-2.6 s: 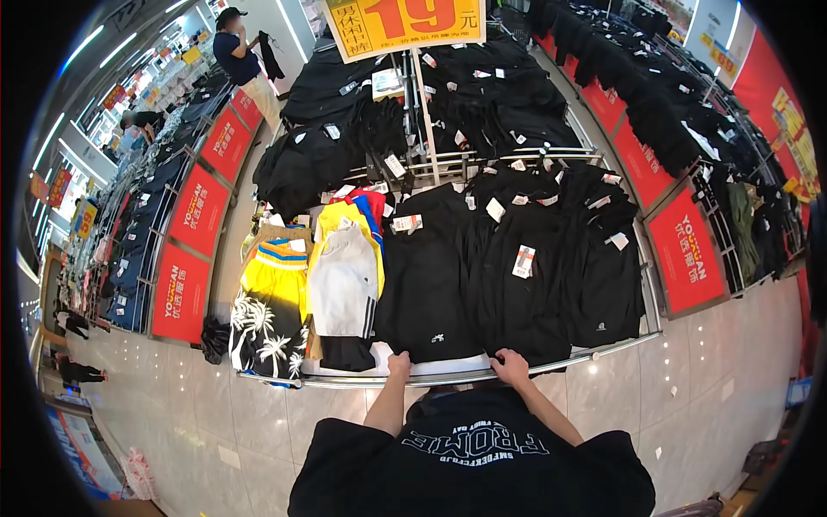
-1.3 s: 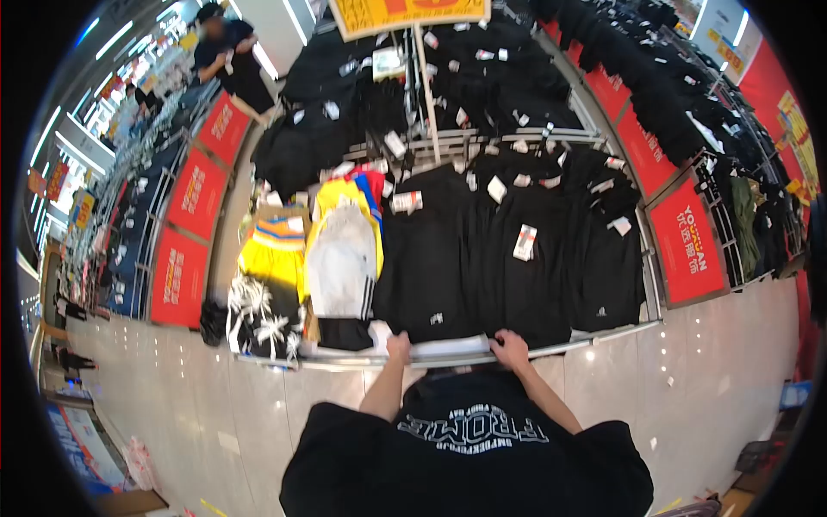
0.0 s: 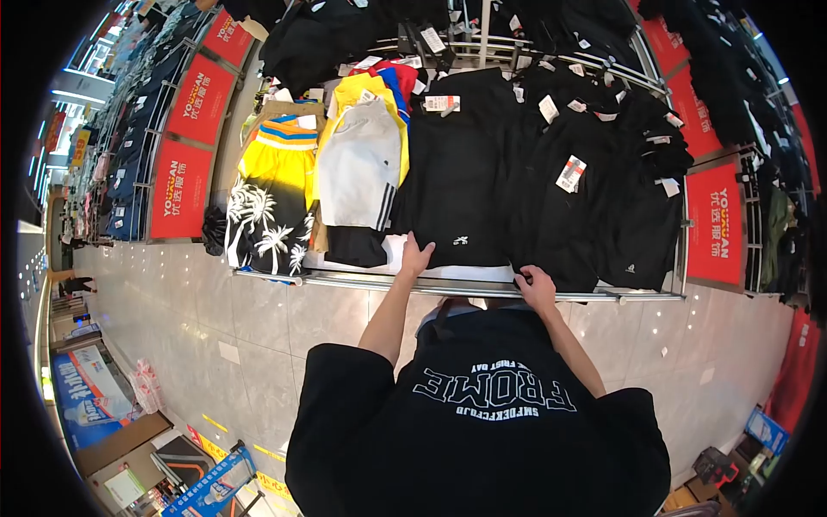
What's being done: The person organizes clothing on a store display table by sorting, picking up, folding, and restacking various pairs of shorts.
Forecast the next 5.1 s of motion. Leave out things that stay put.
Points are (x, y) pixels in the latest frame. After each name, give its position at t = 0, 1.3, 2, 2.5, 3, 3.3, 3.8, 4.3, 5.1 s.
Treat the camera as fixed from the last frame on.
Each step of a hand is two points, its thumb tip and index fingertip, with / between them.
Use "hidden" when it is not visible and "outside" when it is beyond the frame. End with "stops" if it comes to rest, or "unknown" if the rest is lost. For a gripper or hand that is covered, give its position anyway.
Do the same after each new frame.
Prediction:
light gray shorts: (358, 168) (362, 181) (359, 167) (352, 173) (364, 176) (370, 178) (392, 173) (494, 249) (429, 239)
left hand: (433, 244)/(410, 230) (364, 236)/(352, 236) (321, 172)/(332, 159) (321, 157)/(324, 151) (401, 195)/(390, 186) (364, 150)/(348, 145) (420, 175)/(410, 161) (469, 303)/(461, 269) (391, 247)/(389, 219)
right hand: (517, 276)/(524, 269) (517, 274)/(525, 266) (520, 273)/(527, 266) (521, 273)/(528, 266) (521, 273)/(527, 267) (521, 273)/(528, 266) (504, 254)/(508, 245) (534, 235)/(508, 208) (488, 237)/(480, 206)

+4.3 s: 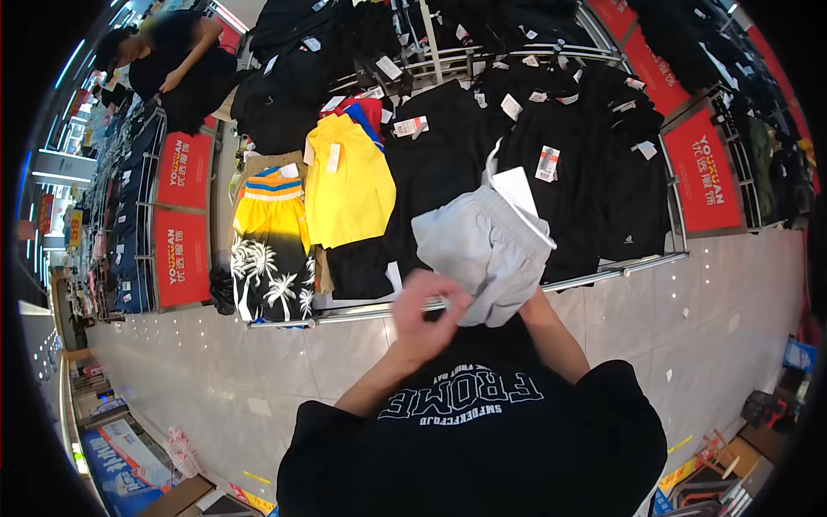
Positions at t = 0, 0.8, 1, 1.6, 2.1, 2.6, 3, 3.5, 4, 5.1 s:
light gray shorts: (485, 252) (420, 256) (435, 245) (454, 259) (497, 267) (501, 266) (491, 234) (441, 245) (376, 290) (308, 215)
left hand: (467, 307)/(453, 277) (385, 271)/(378, 246) (414, 274)/(410, 244) (432, 248)/(435, 223) (406, 247)/(419, 217) (434, 245)/(440, 222) (490, 281)/(477, 233) (439, 268)/(405, 234) (308, 311)/(313, 275) (319, 291)/(311, 287)
right hand: (518, 230)/(488, 211) (472, 242)/(460, 215) (467, 242)/(479, 223) (487, 288)/(474, 248) (618, 275)/(609, 256) (621, 257)/(611, 246) (521, 272)/(505, 248) (456, 300)/(433, 260) (402, 308)/(393, 263) (404, 279)/(409, 260)

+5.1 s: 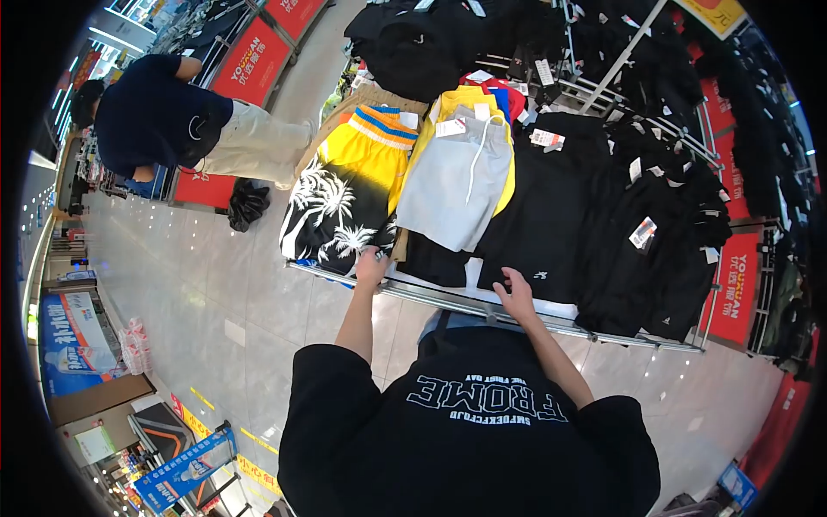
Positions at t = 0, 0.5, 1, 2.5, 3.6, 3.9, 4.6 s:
yellow and black palm-print shorts: (349, 185) (349, 185) (349, 185) (433, 311) (447, 284) (478, 270) (486, 264)
left hand: (386, 257)/(377, 248) (394, 259)/(385, 248) (373, 169)/(369, 150) (400, 331)/(405, 297) (418, 267)/(456, 231) (432, 279)/(433, 246) (476, 286)/(478, 249)
right hand: (497, 283)/(505, 267) (496, 307)/(505, 301) (508, 292)/(514, 292) (446, 315)/(469, 253) (472, 315)/(472, 272) (523, 285)/(515, 256) (544, 257)/(525, 238)

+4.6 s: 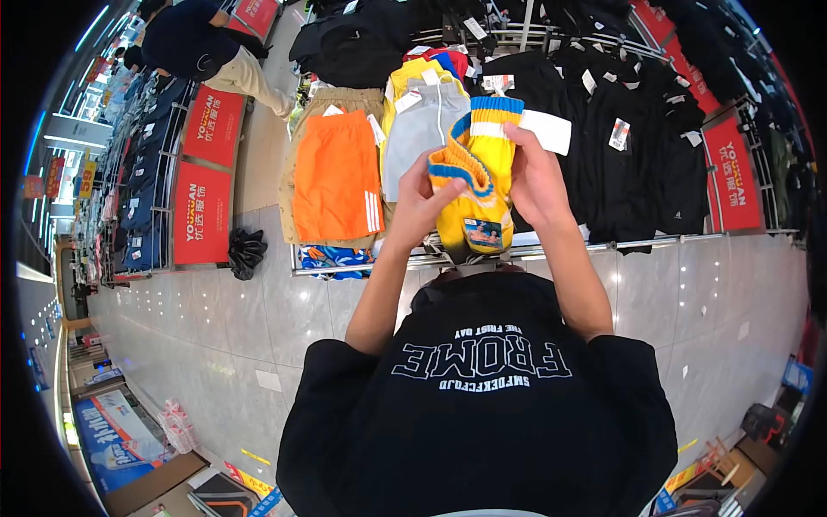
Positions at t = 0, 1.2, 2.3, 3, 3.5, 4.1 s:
yellow and black palm-print shorts: (474, 187) (449, 163) (364, 201) (331, 175) stops
left hand: (462, 181)/(454, 154) (391, 183)/(426, 147) (341, 218)/(332, 202) (312, 171)/(288, 174) (327, 170)/(305, 171) (443, 181)/(429, 158)
right hand: (511, 125)/(490, 122) (453, 226)/(446, 156) (350, 196)/(335, 154) (440, 189)/(449, 177) (502, 214)/(507, 209) (517, 171)/(527, 148)

